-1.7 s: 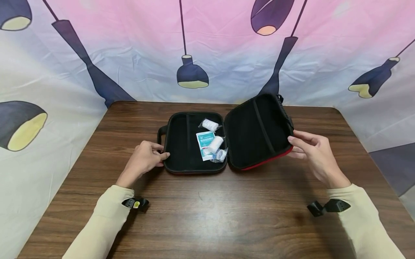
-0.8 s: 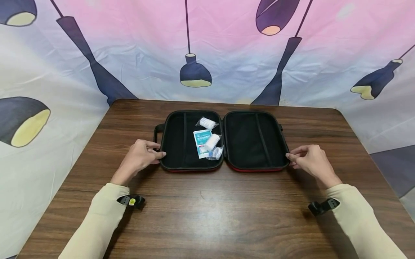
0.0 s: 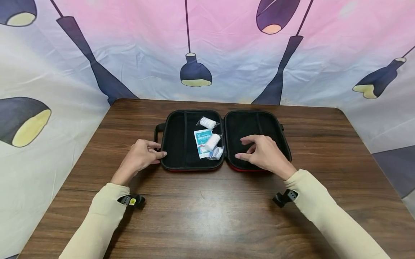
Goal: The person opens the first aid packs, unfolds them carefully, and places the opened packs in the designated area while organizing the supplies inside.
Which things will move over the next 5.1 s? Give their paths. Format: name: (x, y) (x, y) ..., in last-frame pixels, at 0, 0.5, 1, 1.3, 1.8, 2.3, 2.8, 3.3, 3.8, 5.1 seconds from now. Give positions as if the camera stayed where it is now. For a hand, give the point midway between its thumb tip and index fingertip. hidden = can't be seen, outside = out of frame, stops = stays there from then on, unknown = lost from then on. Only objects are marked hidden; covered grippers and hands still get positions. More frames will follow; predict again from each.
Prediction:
tape roll in clear wrapper: (217, 153) (217, 153) (219, 151) (219, 151) (227, 144) (252, 132) (271, 128) (272, 125) (264, 124) (256, 125)
right hand: (234, 149) (216, 152) (214, 153) (216, 151) (226, 145) (253, 133) (272, 128) (273, 125) (265, 123) (258, 123)

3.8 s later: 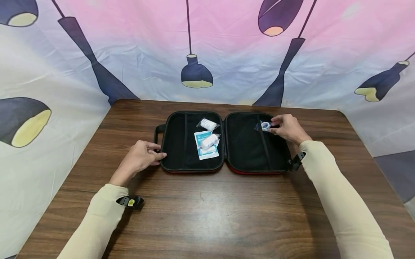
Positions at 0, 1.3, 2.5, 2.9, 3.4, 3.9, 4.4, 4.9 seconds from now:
tape roll in clear wrapper: (265, 127) (256, 126) stops
wrapped white gauze roll: (209, 141) (209, 141) (209, 141) (210, 141) (211, 142) (209, 142) (210, 142) (220, 133)
right hand: (266, 125) (259, 125) (208, 138) (206, 144) (204, 144) (202, 147) (204, 146) (216, 134)

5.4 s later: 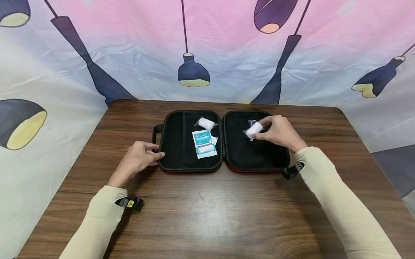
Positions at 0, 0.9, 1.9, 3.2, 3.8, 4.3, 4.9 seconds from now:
wrapped white gauze roll: (254, 130) (269, 134) (263, 135) (259, 135) (258, 134) (254, 133) (255, 132)
right hand: (251, 130) (267, 134) (261, 133) (258, 132) (256, 132) (255, 132) (257, 124)

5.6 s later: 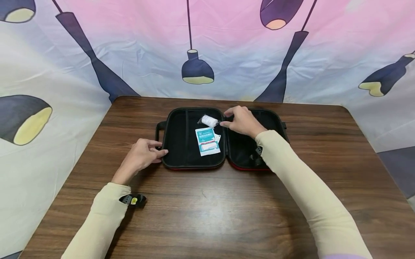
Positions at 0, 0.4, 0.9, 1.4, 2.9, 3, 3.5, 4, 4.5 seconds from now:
wrapped white gauze roll: (209, 121) (209, 121) (208, 122) (214, 118) (280, 131) (280, 133) (275, 138) (268, 139) (262, 140)
right hand: (217, 119) (207, 119) (206, 125) (213, 120) (281, 133) (282, 134) (276, 137) (269, 139) (264, 139)

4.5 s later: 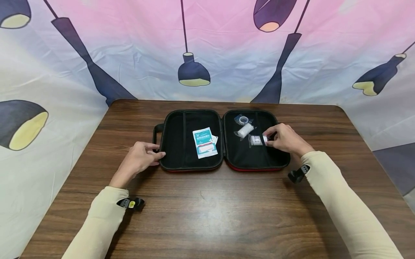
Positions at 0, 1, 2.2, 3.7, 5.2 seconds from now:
wrapped white gauze roll: (258, 140) (253, 141) (248, 141) stops
left hand: (156, 150) (156, 150) (156, 150) (165, 142) (192, 142)
right hand: (260, 140) (260, 140) (258, 140) (278, 141) (277, 142)

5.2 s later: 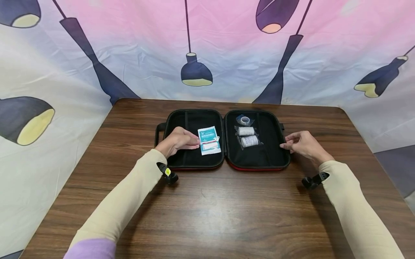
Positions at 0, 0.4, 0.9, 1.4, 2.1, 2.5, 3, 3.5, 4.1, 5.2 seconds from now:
teal and white dressing packet: (209, 140) (211, 139) (208, 135) (185, 123) (174, 123) (177, 125) (186, 125) (190, 127) stops
left hand: (194, 141) (197, 141) (195, 135) (171, 124) (159, 123) (163, 124) (172, 125) (176, 126) (172, 125) (194, 141)

